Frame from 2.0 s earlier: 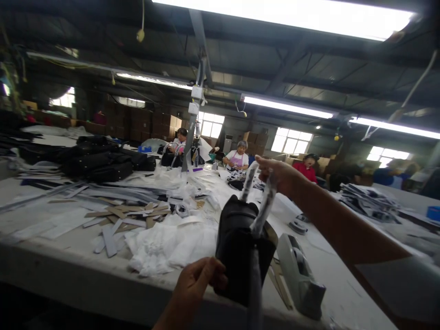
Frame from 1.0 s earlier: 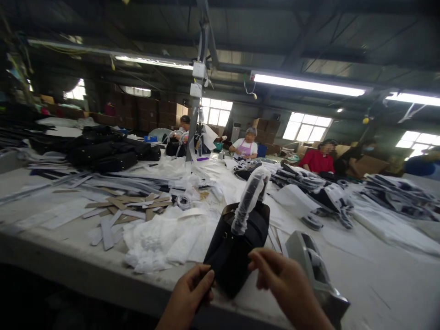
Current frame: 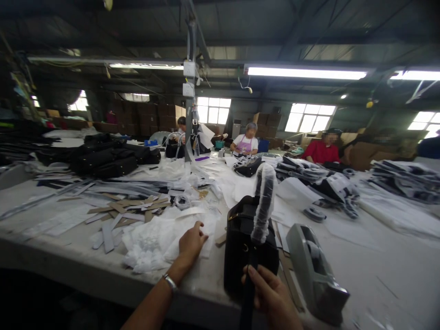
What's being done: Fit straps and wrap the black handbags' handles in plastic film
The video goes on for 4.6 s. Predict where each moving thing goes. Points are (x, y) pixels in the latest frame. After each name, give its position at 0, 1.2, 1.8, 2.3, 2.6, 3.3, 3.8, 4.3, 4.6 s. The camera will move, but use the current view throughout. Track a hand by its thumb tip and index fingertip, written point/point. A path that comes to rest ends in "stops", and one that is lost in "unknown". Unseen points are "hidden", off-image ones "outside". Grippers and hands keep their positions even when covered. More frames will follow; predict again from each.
clear plastic sleeve: (206, 231) (216, 286) (213, 276) (192, 328) (196, 329) outside outside outside outside
left hand: (206, 235)/(205, 226) (213, 291)/(222, 285) (221, 262)/(219, 263) (210, 308)/(206, 304) (212, 311)/(209, 306) (216, 317)/(213, 311) (219, 309)/(217, 306) (219, 316)/(222, 306) (219, 315)/(223, 305)
right hand: (248, 266)/(243, 271) (238, 270)/(227, 270) (240, 274)/(228, 280) (246, 259)/(236, 252) (246, 260)/(236, 251) (245, 260)/(235, 252) (246, 262)/(237, 256) stops

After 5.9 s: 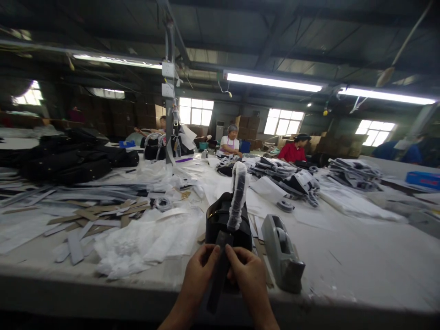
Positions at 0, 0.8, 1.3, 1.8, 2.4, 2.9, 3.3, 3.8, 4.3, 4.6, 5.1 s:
clear plastic sleeve: (218, 273) (216, 256) (212, 274) (215, 260) (217, 255) (217, 257) (217, 255) (214, 260) stops
piece of clear tape: hidden hidden hidden hidden (291, 250) (295, 263) (283, 278) (222, 246) (223, 257) (221, 255) (219, 258)
left hand: (220, 245)/(221, 248) (214, 257)/(217, 257) (206, 271)/(210, 264) (223, 252)/(224, 253) (224, 254)/(222, 262) (223, 256)/(221, 262) (223, 255)/(221, 261) (222, 258)/(223, 262) (218, 254)/(220, 270) (220, 254)/(219, 272) (219, 258)/(216, 279)
right hand: (227, 245)/(224, 256) (217, 244)/(215, 262) (224, 242)/(226, 265) (222, 240)/(223, 260) (295, 246)/(292, 254) (304, 263)/(299, 262) (281, 277)/(281, 280) (221, 243)/(226, 261) (224, 255)/(222, 262) (221, 255)/(219, 261) (218, 259)/(215, 261)

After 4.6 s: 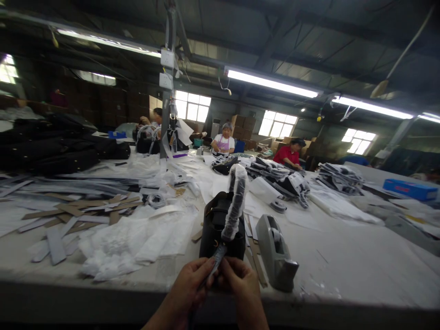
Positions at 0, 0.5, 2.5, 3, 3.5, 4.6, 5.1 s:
black handbag with wrapped handles: (223, 235) (221, 234) (218, 226) (222, 217) (236, 223) (229, 205) (230, 205)
clear plastic sleeve: (216, 263) (215, 262) (216, 251) (222, 240) (241, 247) hidden hidden
right hand: (220, 257)/(216, 262) (216, 260)/(212, 262) (234, 201)/(231, 199) (227, 207)/(223, 209) (249, 200)/(245, 208) (237, 177)/(234, 181) unknown

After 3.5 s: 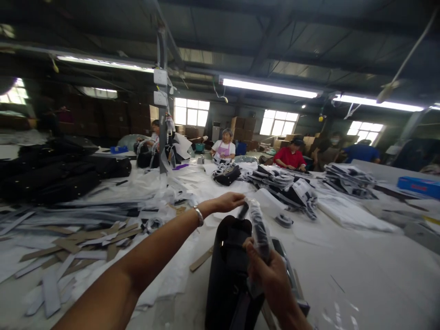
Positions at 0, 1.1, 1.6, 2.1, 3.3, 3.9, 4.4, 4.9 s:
black handbag with wrapped handles: (234, 273) (227, 243) (228, 244) (229, 245) (253, 259) (251, 269) (241, 284) (228, 276)
clear plastic sleeve: (241, 310) hidden hidden hidden (233, 282) (237, 292) (217, 310) (200, 303)
coiled black strap in plastic: (154, 224) (154, 224) (155, 226) (158, 203) (228, 216) (220, 212) (224, 224) (216, 218)
brown cardboard strip: hidden hidden hidden hidden hidden hidden (258, 271) (254, 258)
left hand: (248, 204)/(249, 202) (231, 227)/(235, 233) (163, 222)/(164, 218) (166, 206)/(165, 204) (244, 211)/(245, 212) (234, 208)/(231, 208) (236, 224)/(236, 221) (222, 214)/(222, 212)
right hand: (248, 246)/(245, 249) (234, 207)/(233, 208) unknown

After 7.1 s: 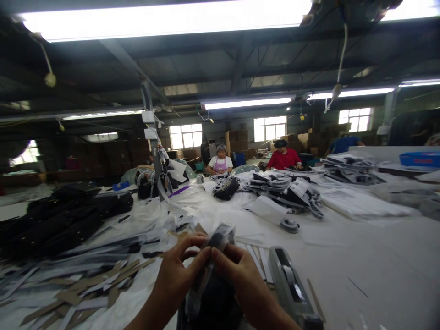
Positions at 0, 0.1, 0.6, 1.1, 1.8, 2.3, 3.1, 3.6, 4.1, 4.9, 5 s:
black handbag with wrapped handles: (212, 298) (209, 299) (212, 300) (208, 301) (208, 304) (203, 319) (209, 309) (211, 302) (215, 304) (216, 292) (216, 292)
coiled black strap in plastic: (219, 244) (217, 243) (214, 246) (211, 247) (211, 250) (210, 254) (210, 259) (211, 259) (213, 259) (202, 246) (203, 247)
brown cardboard strip: (201, 233) (199, 233) (193, 242) (217, 259) (202, 262) (200, 264) (188, 254) (187, 262) (221, 271) (247, 260) (250, 254)
left hand: (211, 249)/(210, 244) (209, 247)/(204, 239) (209, 249)/(205, 241) (204, 246)/(199, 246) (203, 256)/(200, 258) (202, 260)/(200, 264) (204, 257)/(202, 248) (206, 256)/(200, 239) (209, 254)/(207, 245) (200, 243)/(191, 227) (200, 242)/(192, 228)

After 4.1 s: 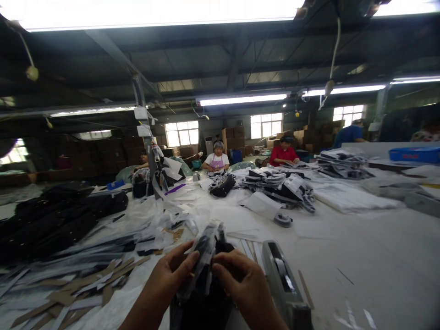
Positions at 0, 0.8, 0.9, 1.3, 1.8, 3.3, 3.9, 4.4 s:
black handbag with wrapped handles: (205, 298) (207, 287) (207, 287) (205, 285) (205, 290) (203, 294) (201, 295) (197, 292)
coiled black strap in plastic: (205, 255) (194, 243) (195, 243) (195, 240) (199, 248) (199, 245) (201, 249) (206, 247)
brown cardboard strip: (212, 267) (240, 255) (244, 249) (215, 267) (224, 261) hidden hidden (188, 239)
left hand: (200, 250)/(199, 241) (192, 239)/(184, 225) (192, 239)/(184, 225) (192, 238)/(187, 224) (193, 242)/(190, 227) (197, 262)/(192, 236) (196, 264)/(197, 237) (186, 257)/(181, 231)
right hand: (215, 264)/(211, 262) (251, 258)/(248, 268) (251, 258)/(247, 257) (237, 263)/(235, 262) (229, 266)/(227, 269) (200, 260)/(194, 245) (201, 258)/(190, 257) (197, 253)/(193, 244)

